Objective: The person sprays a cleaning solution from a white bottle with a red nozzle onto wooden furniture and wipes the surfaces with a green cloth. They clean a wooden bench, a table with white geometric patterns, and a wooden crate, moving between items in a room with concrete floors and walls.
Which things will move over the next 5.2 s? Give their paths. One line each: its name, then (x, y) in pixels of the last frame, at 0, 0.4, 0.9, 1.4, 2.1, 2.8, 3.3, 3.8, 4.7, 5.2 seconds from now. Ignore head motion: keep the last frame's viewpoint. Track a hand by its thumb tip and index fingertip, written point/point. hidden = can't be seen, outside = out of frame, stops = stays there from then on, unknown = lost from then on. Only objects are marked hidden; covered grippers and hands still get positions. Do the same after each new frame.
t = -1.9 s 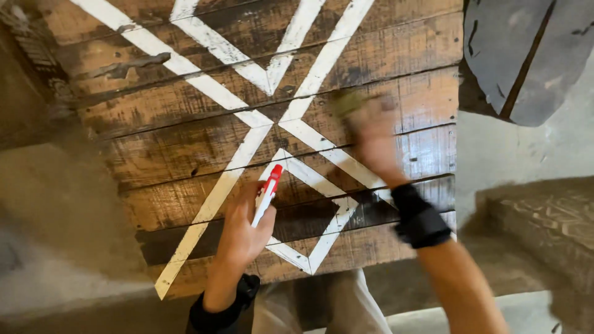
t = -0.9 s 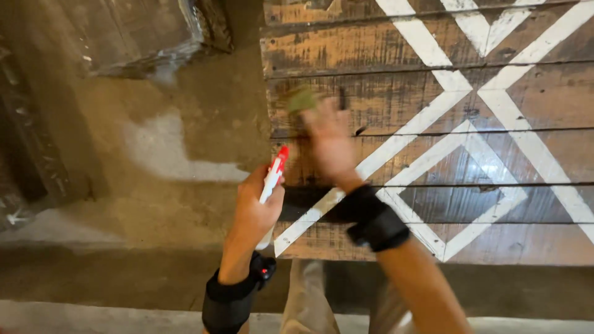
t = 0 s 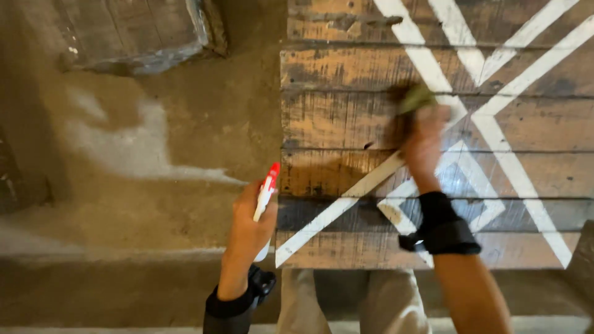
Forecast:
white spray bottle with red nozzle: (264, 200) (263, 164) (289, 171) (468, 151) (549, 127) (314, 137) (296, 111) (254, 181) (59, 291) (94, 216)
green cloth: (416, 100) (331, 82) (301, 52) outside outside (482, 9) (306, 41) (369, 116) (372, 226) (405, 147)
left hand: (270, 202)/(269, 187) (267, 166)/(265, 154) (291, 175)/(289, 156) (470, 158)/(471, 137) (549, 130)/(563, 105) (319, 140)/(327, 123) (300, 118)/(304, 98) (269, 131)/(270, 117) (98, 278)/(123, 259) (132, 198)/(168, 165)
right hand: (413, 128)/(416, 104) (328, 121)/(323, 89) (310, 80)/(293, 59) (588, 96)/outside outside (465, 34)/outside (299, 94)/(296, 48) (379, 116)/(374, 82) (375, 252)/(462, 211) (398, 176)/(496, 143)

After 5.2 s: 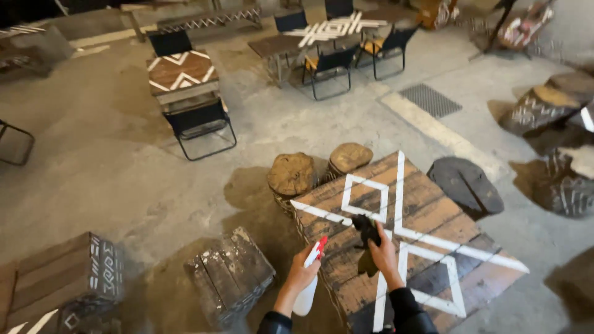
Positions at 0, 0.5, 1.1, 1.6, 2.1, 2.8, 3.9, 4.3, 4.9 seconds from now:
white spray bottle with red nozzle: (309, 275) (316, 211) (335, 178) (358, 162) (368, 159) (370, 154) (365, 165) (362, 160) (363, 156)
green cloth: (365, 232) (377, 202) (388, 204) (379, 199) (377, 180) (413, 168) (395, 168) stops
left hand: (317, 260)/(321, 248) (325, 201)/(330, 194) (345, 175)/(350, 172) (361, 162)/(364, 157) (369, 160)/(375, 153) (373, 155)/(378, 152) (366, 166)/(370, 163) (364, 160)/(367, 159) (366, 157)/(370, 154)
right hand: (370, 239)/(378, 219) (378, 206)/(388, 206) (387, 201)/(398, 209) (375, 198)/(384, 205) (368, 185)/(375, 177) (408, 169)/(417, 164) (388, 175)/(397, 167) stops

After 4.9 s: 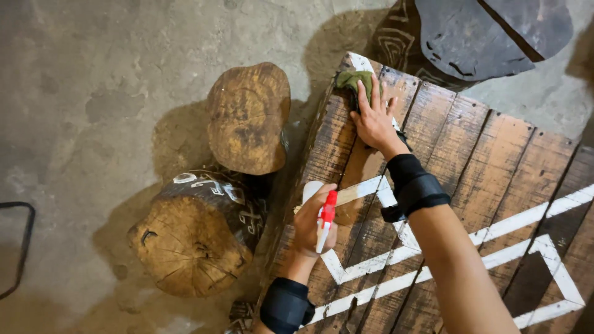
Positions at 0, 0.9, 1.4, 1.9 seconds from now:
green cloth: (356, 85) (341, 124) (399, 65) (408, 125)
right hand: (352, 114)/(360, 82) (336, 138)/(321, 112) (393, 94)/(401, 66) (407, 144)/(431, 118)

